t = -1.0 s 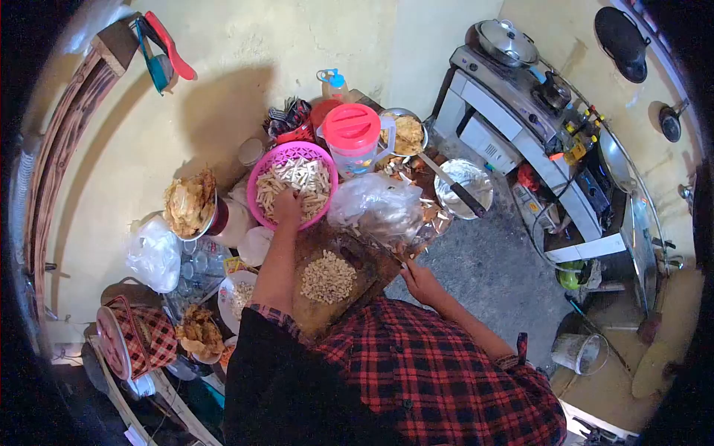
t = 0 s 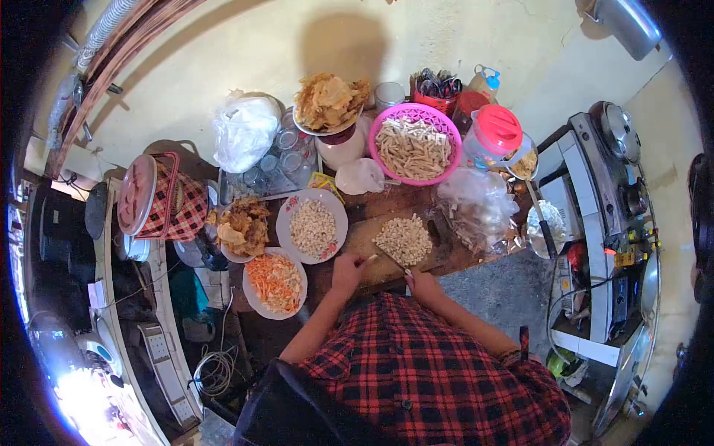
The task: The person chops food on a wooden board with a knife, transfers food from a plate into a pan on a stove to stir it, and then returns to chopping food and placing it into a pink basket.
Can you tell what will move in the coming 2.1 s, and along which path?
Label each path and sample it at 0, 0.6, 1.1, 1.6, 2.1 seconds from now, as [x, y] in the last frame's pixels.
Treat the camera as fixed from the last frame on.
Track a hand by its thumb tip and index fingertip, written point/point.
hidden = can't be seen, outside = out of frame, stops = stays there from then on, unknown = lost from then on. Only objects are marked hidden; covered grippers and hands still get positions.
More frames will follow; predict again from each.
kitchen knife: [394, 260] [382, 271] [382, 275] [378, 272] [374, 267]
right hand: [406, 277]/[413, 274] [387, 285]/[396, 283] [386, 289]/[396, 288] [382, 285]/[391, 283] [379, 282]/[388, 279]

